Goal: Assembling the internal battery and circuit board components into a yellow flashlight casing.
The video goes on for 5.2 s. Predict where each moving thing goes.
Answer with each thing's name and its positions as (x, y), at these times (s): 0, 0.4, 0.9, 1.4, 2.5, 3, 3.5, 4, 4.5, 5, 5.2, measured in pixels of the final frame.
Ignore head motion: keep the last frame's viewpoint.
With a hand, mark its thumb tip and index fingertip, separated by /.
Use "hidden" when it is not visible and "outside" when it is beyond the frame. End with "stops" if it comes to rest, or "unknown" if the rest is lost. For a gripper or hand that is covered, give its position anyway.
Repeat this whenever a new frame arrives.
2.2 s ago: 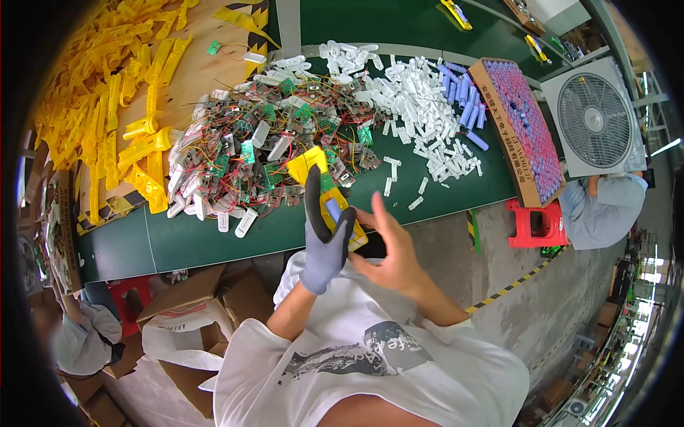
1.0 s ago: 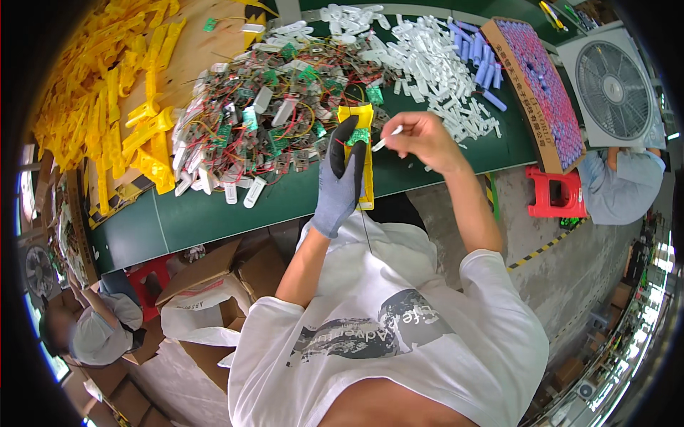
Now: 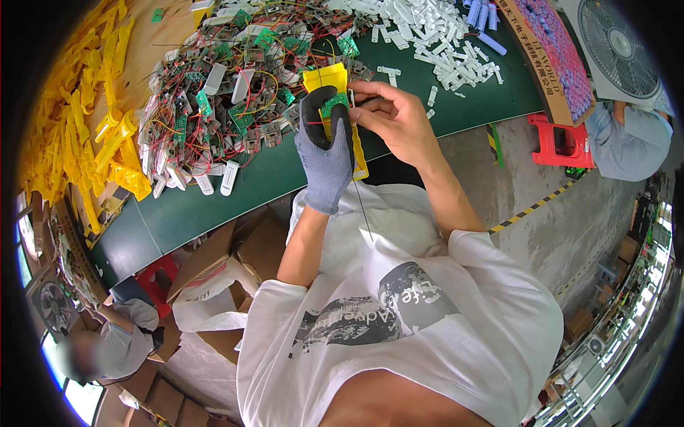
yellow flashlight casing with battery and circuit board: (340, 121) (341, 122) (340, 129) (343, 25) outside stops
yellow flashlight casing: hidden hidden hidden hidden hidden hidden (118, 118) (102, 150) (127, 169) (176, 182) (205, 137)
green circuit board with wires and white module: (158, 15) (158, 15) (158, 15) (158, 15) (158, 15) (158, 15) (158, 15) outside (206, 75) (317, 67) (299, 84)
left hand: (339, 109)/(330, 92) (345, 111)/(337, 92) (347, 122)/(339, 102) (343, 8)/outside outside (113, 98)/(98, 90) (130, 121)/(113, 108) (105, 198)/(88, 201) (108, 215)/(103, 210) (152, 198)/(138, 186) (155, 206)/(148, 189)
right hand: (350, 115)/(350, 89) (357, 120)/(350, 91) (358, 128)/(352, 101) (400, 92)/(400, 49) (350, 160)/(346, 152) (347, 156)/(363, 160) (185, 3)/outside outside (206, 82)/(205, 65) (288, 78)/(278, 49) (288, 114)/(265, 52)

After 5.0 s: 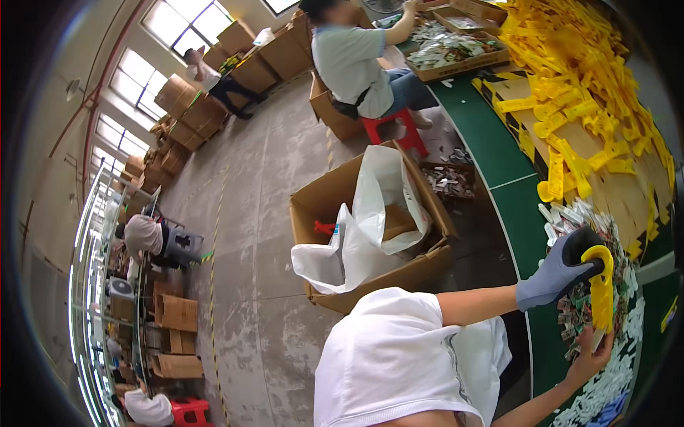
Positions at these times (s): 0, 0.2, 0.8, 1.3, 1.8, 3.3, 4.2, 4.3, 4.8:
yellow flashlight casing: (602, 288) (595, 286) (576, 293) (601, 249) (619, 268) (588, 300) (574, 286) (576, 282) (545, 259)
green circuit board with wires and white module: (596, 339) (594, 334) (584, 323) (574, 313) (581, 298) (554, 336) (547, 334) (541, 327) (509, 292)
left hand: (601, 269)/(601, 249) (595, 267)/(595, 252) (582, 261)/(583, 264) (606, 259)/(613, 240) (630, 254)/(643, 253) (601, 277)/(602, 289) (574, 284)/(578, 259) (572, 275)/(575, 257) (538, 260)/(539, 233)
right hand: (597, 325)/(608, 314) (590, 334)/(608, 306) (562, 329)/(567, 314) (561, 330)/(573, 315) (551, 342)/(575, 332) (566, 351)/(577, 328) (569, 331)/(565, 324) (567, 333)/(563, 322) (488, 330)/(507, 317)

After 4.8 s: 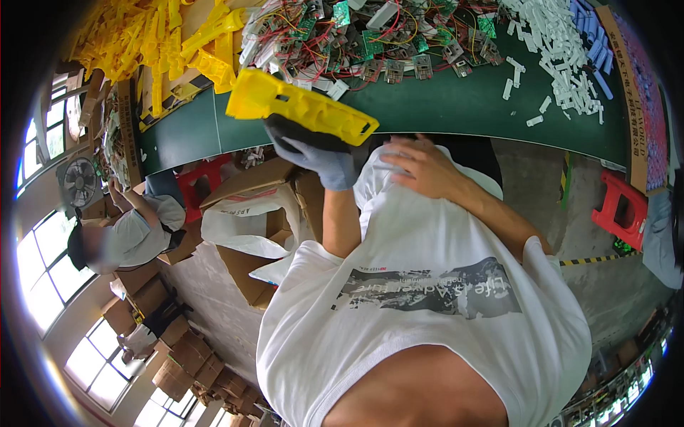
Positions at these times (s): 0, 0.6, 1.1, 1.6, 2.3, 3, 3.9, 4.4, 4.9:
yellow flashlight casing: (301, 108) (237, 228) (239, 240) (345, 167) (435, 162) (380, 8) (423, 43) (374, 16) (408, 55)
green circuit board with wires and white module: (345, 150) (311, 167) hidden hidden hidden hidden hidden hidden hidden
green circuit board with wires and white module: hidden hidden hidden hidden outside (557, 53) (484, 56) (494, 66) (483, 60)
left hand: (296, 126)/(265, 117) (225, 247)/(222, 226) (228, 257)/(224, 238) (351, 195)/(339, 142) (429, 188)/(451, 152) (374, 15)/outside (424, 58)/(392, 20) (404, 21)/(372, 10) (414, 63)/(412, 44)
right hand: (397, 172)/(387, 145) (306, 175)/(316, 165) (284, 183)/(269, 162) (440, 98)/(434, 77) outside (569, 63)/(562, 42) (472, 70)/(476, 57) (505, 84)/(493, 88) (481, 102)/(492, 103)

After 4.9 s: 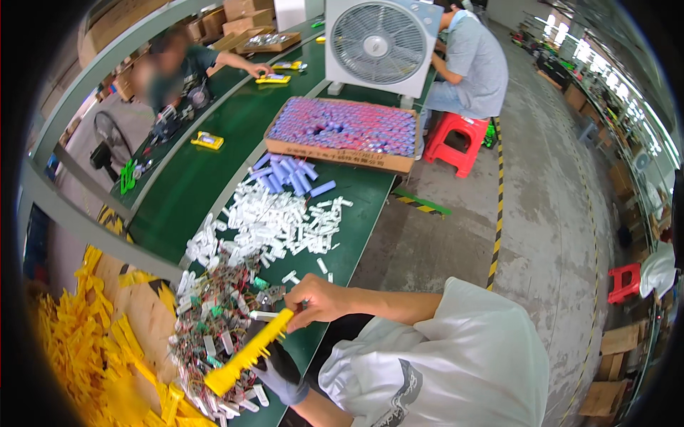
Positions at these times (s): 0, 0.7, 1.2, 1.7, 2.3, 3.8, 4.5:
yellow flashlight casing: (250, 351) (229, 324) (272, 318) (274, 315) (276, 320) (277, 339) (303, 344)
green circuit board with wires and white module: (267, 315) (289, 313) (260, 308) (267, 306) (268, 311) (265, 347) hidden
left hand: (258, 347)/(248, 337) (244, 332)/(217, 332) (269, 323)/(253, 307) (271, 321)/(255, 305) (269, 322)/(266, 313) (272, 367)/(243, 371) (304, 357)/(293, 352)
right hand: (291, 332)/(298, 319) (295, 304)/(281, 302) (247, 293)/(272, 298) (255, 290)/(274, 297) (268, 301)/(284, 300) (301, 335)/(283, 321) (324, 335)/(301, 323)

